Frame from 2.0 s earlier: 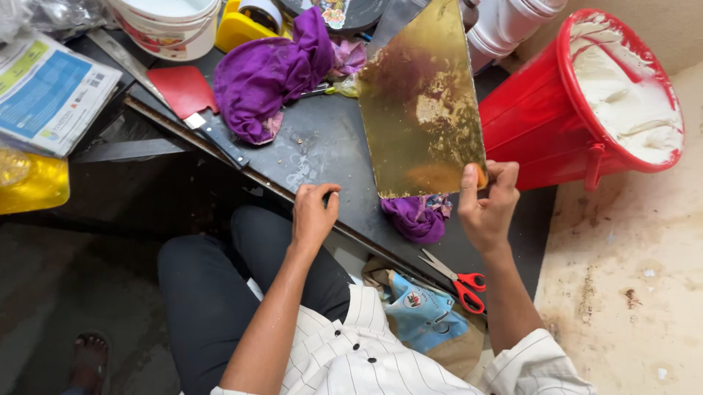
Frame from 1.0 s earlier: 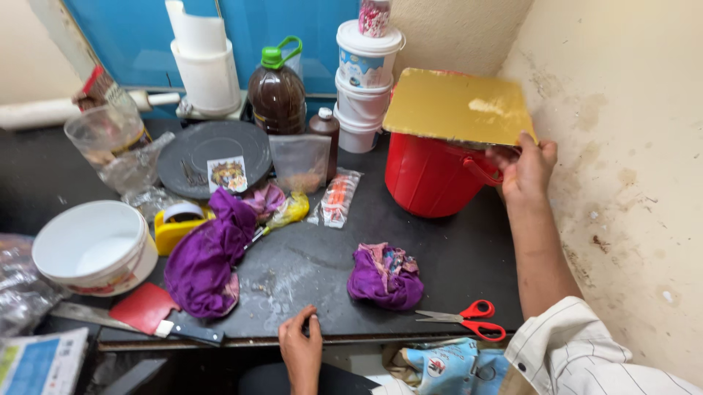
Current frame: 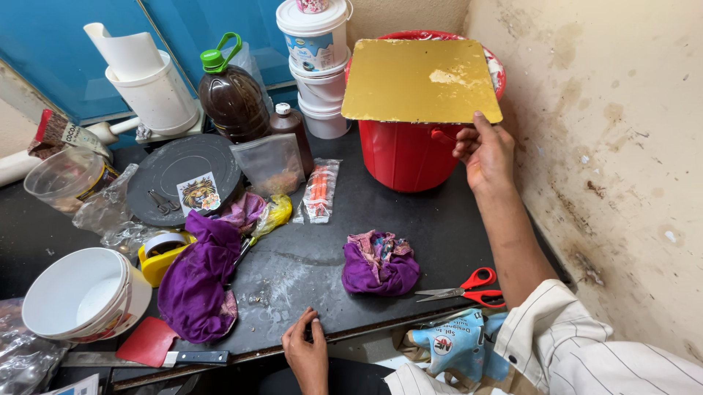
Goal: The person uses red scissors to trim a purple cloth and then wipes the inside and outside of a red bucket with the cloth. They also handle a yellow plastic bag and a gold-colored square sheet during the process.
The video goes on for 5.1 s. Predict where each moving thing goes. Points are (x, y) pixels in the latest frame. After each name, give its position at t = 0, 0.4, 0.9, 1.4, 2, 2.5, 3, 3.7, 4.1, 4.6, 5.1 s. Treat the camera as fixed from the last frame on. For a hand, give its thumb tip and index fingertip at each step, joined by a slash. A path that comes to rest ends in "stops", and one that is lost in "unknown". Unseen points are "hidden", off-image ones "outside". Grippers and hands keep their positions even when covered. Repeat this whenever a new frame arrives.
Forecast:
gold square sheet: (422, 81) (427, 30) (409, 7) (433, 49) (427, 98) (427, 98) (427, 98) (427, 98) (438, 37) (447, 44) (407, 54)
red bucket: (411, 148) (411, 148) (411, 148) (411, 148) (411, 148) (411, 148) (398, 128) (440, 101) (440, 101) (440, 101) (425, 103)
right hand: (482, 110)/(475, 120) outside/(480, 15) outside (515, 47)/(507, 53) (492, 131)/(476, 150) (396, 178)/(400, 181) (370, 135)/(374, 143) (506, 103)/(501, 104) (508, 53)/(502, 48) (438, 90)/(440, 89) (361, 73)/(360, 81)

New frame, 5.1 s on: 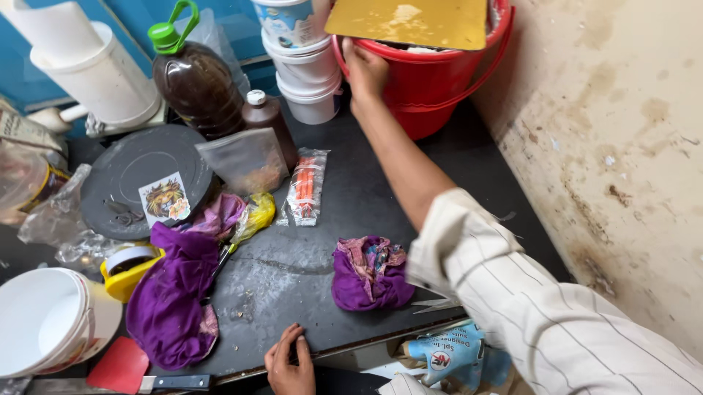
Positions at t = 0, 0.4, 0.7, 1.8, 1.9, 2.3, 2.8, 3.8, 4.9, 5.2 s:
red bucket: (423, 82) (431, 67) (424, 77) hidden hidden hidden hidden (431, 67) stops
small purple and pink cloth: (371, 273) (371, 273) (371, 273) (366, 262) (373, 258) (369, 244) (366, 238) (358, 276) (370, 280) (370, 280)
left hand: (302, 340)/(300, 331) (303, 344)/(301, 335) (295, 342)/(293, 333) outside outside outside outside outside outside outside
right hand: (347, 47)/(346, 58) (377, 68)/(382, 82) (383, 67)/(387, 81) (341, 267)/(341, 252) (350, 263)/(349, 248) (345, 251)/(346, 238) (343, 248)/(344, 234) (323, 295)/(328, 278) (301, 277)/(305, 245) (255, 238)/(250, 202)

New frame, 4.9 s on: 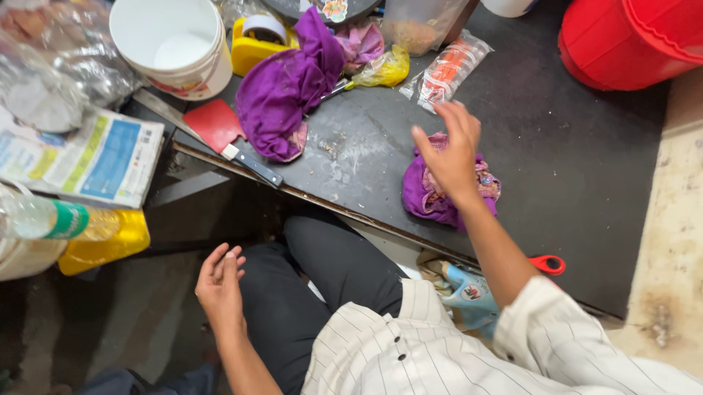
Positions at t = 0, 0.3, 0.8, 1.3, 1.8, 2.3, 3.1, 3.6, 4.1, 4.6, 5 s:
yellow plastic piping bag: (383, 69) (377, 67) (423, 90) (405, 159) (450, 152) outside outside (702, 60) (700, 44) (578, 103) (515, 134)
left hand: (231, 255)/(227, 245) (237, 272)/(231, 262) (258, 263)/(255, 252) (380, 214)/(366, 189) (413, 220)/(401, 181) (413, 203)/(396, 174) (413, 208)/(398, 186) (411, 209)/(395, 186) (407, 211)/(391, 188) (410, 210)/(394, 188) (413, 210)/(398, 188)
right hand: (415, 136)/(435, 111) (376, 83)/(396, 43) (441, 87)/(432, 77) (427, 138)/(406, 140) (437, 148)/(445, 129) outside outside outside outside unknown

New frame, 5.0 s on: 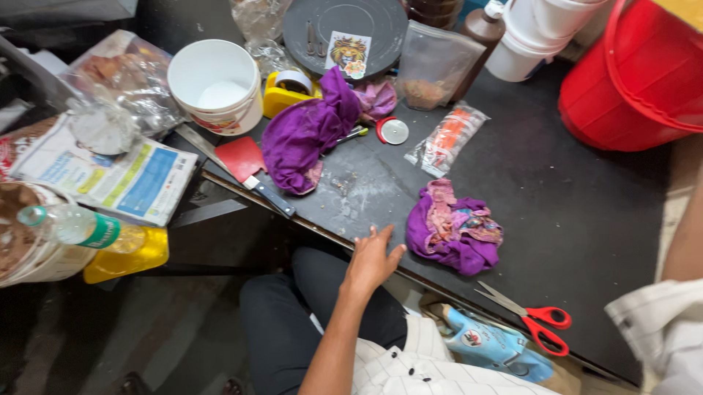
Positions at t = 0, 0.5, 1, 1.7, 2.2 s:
yellow plastic piping bag: (495, 181) (449, 203) (446, 189) stops
small flower sticker: (355, 68) (355, 68) (355, 68) (353, 62) (358, 229)
left hand: (403, 247)/(390, 226) (393, 254)/(382, 233) (384, 249)/(380, 228) (203, 270)/(201, 260) (128, 144)/(73, 130)

